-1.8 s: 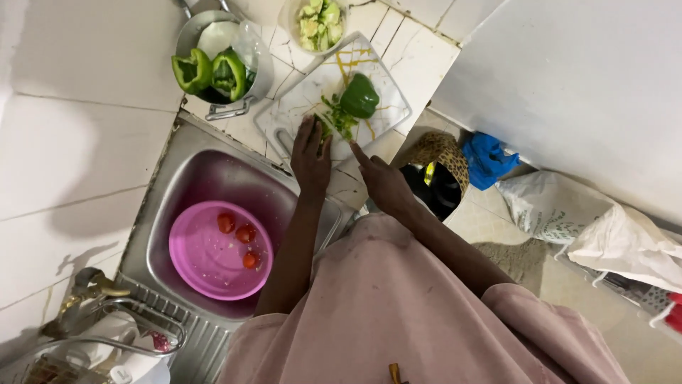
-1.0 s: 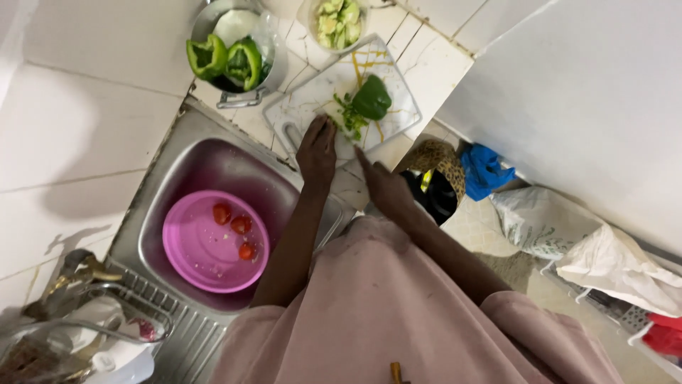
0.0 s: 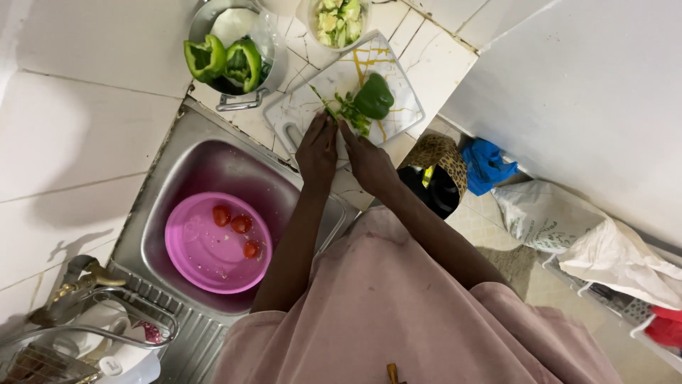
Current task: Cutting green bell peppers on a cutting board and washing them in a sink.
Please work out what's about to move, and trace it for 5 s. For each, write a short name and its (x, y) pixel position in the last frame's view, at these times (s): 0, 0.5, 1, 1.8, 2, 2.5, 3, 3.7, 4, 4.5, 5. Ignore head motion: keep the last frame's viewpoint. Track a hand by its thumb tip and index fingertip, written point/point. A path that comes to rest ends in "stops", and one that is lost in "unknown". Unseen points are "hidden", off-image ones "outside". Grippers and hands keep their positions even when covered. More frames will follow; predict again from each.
blue-handled kitchen knife: (334, 113) (349, 128) (331, 110) (345, 130) (334, 119) (344, 131) (344, 131) (338, 126) (350, 134) (347, 135) (347, 128)
right hand: (350, 149)/(340, 120) (373, 167)/(361, 139) (350, 151)/(339, 120) (363, 167)/(352, 139) (351, 156)/(341, 127) (372, 174)/(355, 145) (365, 173)/(352, 143) (362, 170)/(347, 140) (376, 170)/(358, 143) (369, 170)/(359, 144) (364, 165)/(356, 137)

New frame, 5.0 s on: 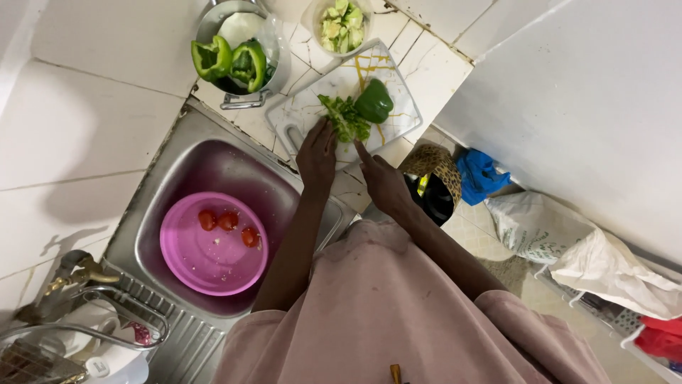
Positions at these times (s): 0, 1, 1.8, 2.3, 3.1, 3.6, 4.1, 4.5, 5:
blue-handled kitchen knife: (348, 131) (345, 124) (340, 125) (353, 137) (354, 142) (345, 133) (349, 141) (348, 136) (333, 124)
right hand: (364, 168)/(357, 140) (356, 161)/(350, 132) (359, 170)/(350, 140) (371, 175)/(363, 146) (374, 176)/(365, 148) (363, 170)/(354, 143) (367, 174)/(356, 147) (366, 172)/(357, 145) (351, 162)/(342, 135)

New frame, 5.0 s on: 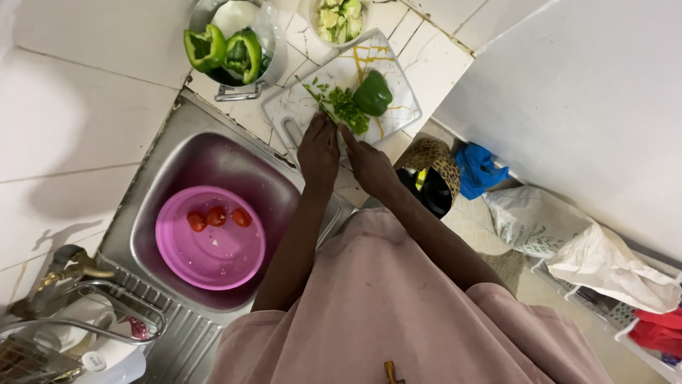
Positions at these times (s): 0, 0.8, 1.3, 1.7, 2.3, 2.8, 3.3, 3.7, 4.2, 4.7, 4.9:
blue-handled kitchen knife: (332, 115) (352, 134) (346, 128) (330, 117) (355, 129) (345, 128) (344, 140) (348, 130) (337, 120) stops
right hand: (351, 154)/(342, 127) (372, 167)/(362, 143) (364, 167)/(356, 140) (353, 156)/(343, 131) (372, 164)/(363, 139) (362, 164)/(353, 137) (363, 171)/(352, 143) (365, 165)/(356, 139) (353, 158)/(345, 131) stops

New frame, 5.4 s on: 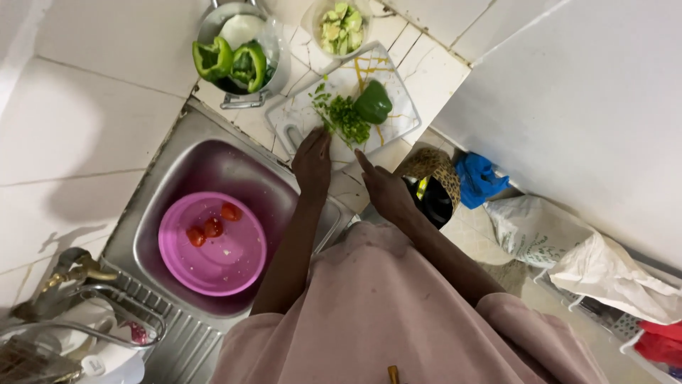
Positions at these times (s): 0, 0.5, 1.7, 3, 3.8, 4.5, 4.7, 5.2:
blue-handled kitchen knife: (346, 142) (336, 136) (337, 141) (350, 145) (351, 143) (345, 150) (347, 137) (361, 150)
left hand: (325, 140)/(313, 130) (326, 140)/(316, 127) (325, 139)/(323, 134) (327, 135)/(325, 132) (328, 134)/(324, 134) (323, 134)/(320, 134) (335, 134)/(328, 127) (356, 124)/(301, 83)
right hand: (366, 176)/(356, 150) (358, 171)/(344, 145) (360, 175)/(348, 150) (370, 178)/(360, 153) (368, 174)/(361, 150) (370, 180)/(355, 158) (369, 170)/(356, 145) (374, 177)/(380, 152)

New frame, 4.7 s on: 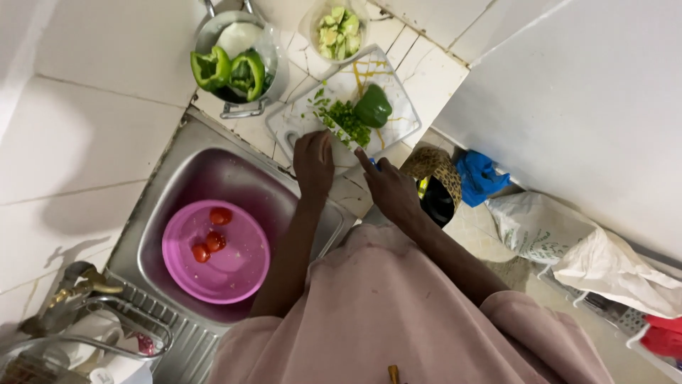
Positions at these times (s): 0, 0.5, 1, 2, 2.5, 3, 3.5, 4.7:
blue-handled kitchen knife: (347, 142) (361, 154) (378, 157) (356, 75) (420, 80) (429, 91) (352, 144) (358, 134)
large green bell pepper piece: (373, 107) (373, 107) (373, 107) (369, 108) (396, 122) (399, 136) (329, 161) (316, 167)
pile of chopped green pepper: (346, 123) (346, 123) (346, 123) (347, 123) (345, 121) (353, 119) (350, 116) (362, 114)
left hand: (335, 140)/(328, 132) (355, 130)/(300, 90) (336, 132)/(313, 117) (327, 113)/(314, 87) (320, 123)/(315, 104) (352, 119)/(339, 102) (327, 157)/(317, 143) (309, 166)/(302, 151)
right hand: (370, 174)/(357, 150) (375, 182)/(380, 156) (400, 194)/(402, 171) (366, 128)/(379, 102) (391, 140)/(409, 113) (392, 150)/(411, 127) (347, 166)/(357, 161) (371, 158)/(381, 168)

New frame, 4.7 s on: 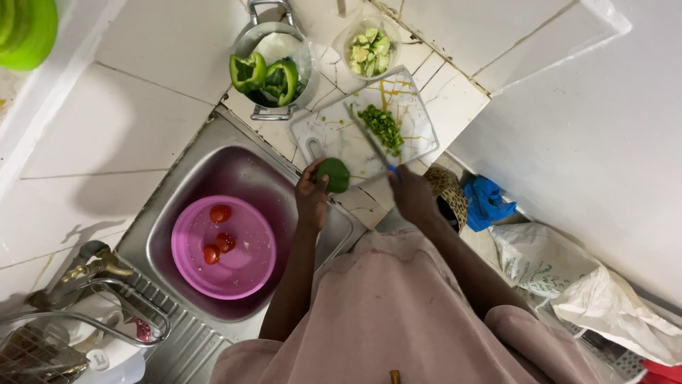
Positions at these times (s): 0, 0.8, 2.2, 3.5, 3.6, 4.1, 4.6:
blue-handled kitchen knife: (376, 147) (371, 148) (378, 142) (367, 145) (367, 139) (376, 149) (362, 133)
large green bell pepper piece: (332, 175) (328, 162) (352, 140) (356, 142) (358, 142) (361, 146) (354, 143)
left hand: (327, 172)/(321, 158) (331, 169)/(314, 147) (357, 151)/(344, 131) (362, 152)/(361, 139) stops
right hand: (387, 171)/(395, 182) (387, 168)/(398, 173) (392, 177)/(385, 152) (385, 179)/(371, 150) (382, 170)/(367, 141) (391, 185)/(380, 155) (377, 169)/(364, 140)

